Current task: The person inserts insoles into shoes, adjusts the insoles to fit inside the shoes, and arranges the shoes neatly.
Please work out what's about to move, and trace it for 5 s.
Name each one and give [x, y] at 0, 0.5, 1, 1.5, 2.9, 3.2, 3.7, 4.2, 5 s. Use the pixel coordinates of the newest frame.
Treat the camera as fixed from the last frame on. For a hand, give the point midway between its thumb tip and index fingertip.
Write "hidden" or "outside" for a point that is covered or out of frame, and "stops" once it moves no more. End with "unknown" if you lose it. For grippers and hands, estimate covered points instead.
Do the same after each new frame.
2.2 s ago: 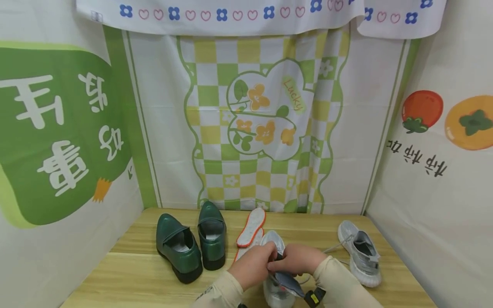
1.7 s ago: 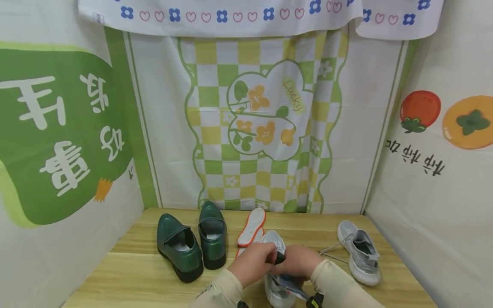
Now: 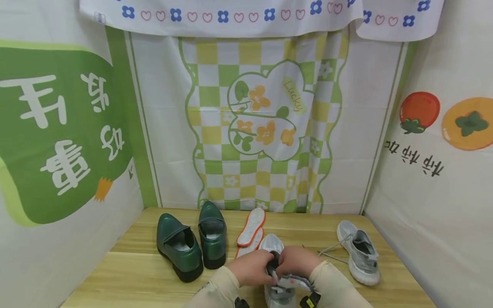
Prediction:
right hand: [277, 269] [271, 264] [271, 268] [271, 263] [271, 265] [270, 263] [270, 265] [271, 269] [268, 275]

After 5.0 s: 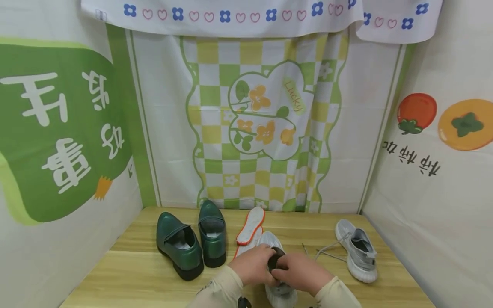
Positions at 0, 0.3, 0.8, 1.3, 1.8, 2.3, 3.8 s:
left hand: [272, 271] [271, 274] [274, 269] [273, 272] [274, 287] [276, 279] unknown
right hand: [269, 272] [273, 281] [277, 278] [276, 277] [275, 274] [279, 272] [277, 296]

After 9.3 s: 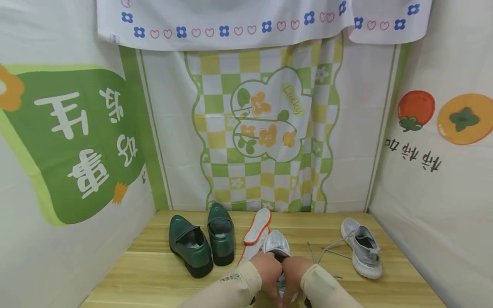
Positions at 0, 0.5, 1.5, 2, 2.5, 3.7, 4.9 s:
left hand: [270, 289] [268, 284] [268, 285] [270, 285] [271, 288] [268, 287] [270, 270]

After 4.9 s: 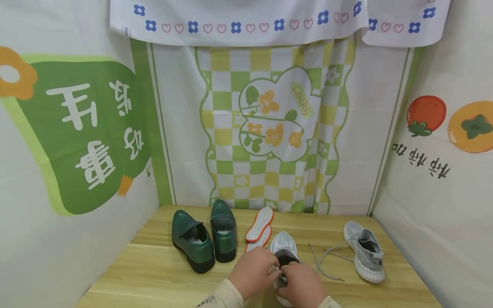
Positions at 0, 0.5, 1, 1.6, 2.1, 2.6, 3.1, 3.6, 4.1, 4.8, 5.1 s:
gray knit sneaker: [286, 264] [314, 249] [338, 246] [337, 245] [341, 239] stops
green leather loafer: [223, 230] [223, 230] [224, 224] [234, 223] [289, 247] [286, 249] [285, 247] [286, 246] [286, 246] [288, 249] [288, 244]
orange-edged insole: [260, 224] [260, 224] [260, 224] [260, 224] [260, 224] [260, 224] [262, 222] [247, 230] [245, 225] stops
orange-edged insole: [257, 242] [257, 242] [257, 242] [257, 242] [257, 242] [257, 242] [257, 242] [257, 242] [260, 238] [279, 224] [293, 231]
left hand: [273, 270] [261, 266] [228, 237] [234, 237] [282, 270] [284, 257] [252, 243] [240, 240] [249, 251] [264, 213] [277, 219]
right hand: [273, 284] [304, 259] [329, 251] [325, 242] [285, 238] [286, 244] [284, 233] [284, 236] [281, 240] [280, 230] [283, 232]

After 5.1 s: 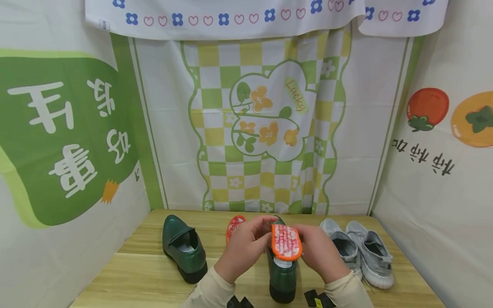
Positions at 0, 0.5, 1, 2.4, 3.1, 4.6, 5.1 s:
orange-edged insole: [286, 242] [285, 280] [286, 280] [285, 274] [286, 267] stops
left hand: [271, 225] [273, 255] [270, 259] [268, 262] [269, 262] stops
right hand: [279, 238] [286, 260] stops

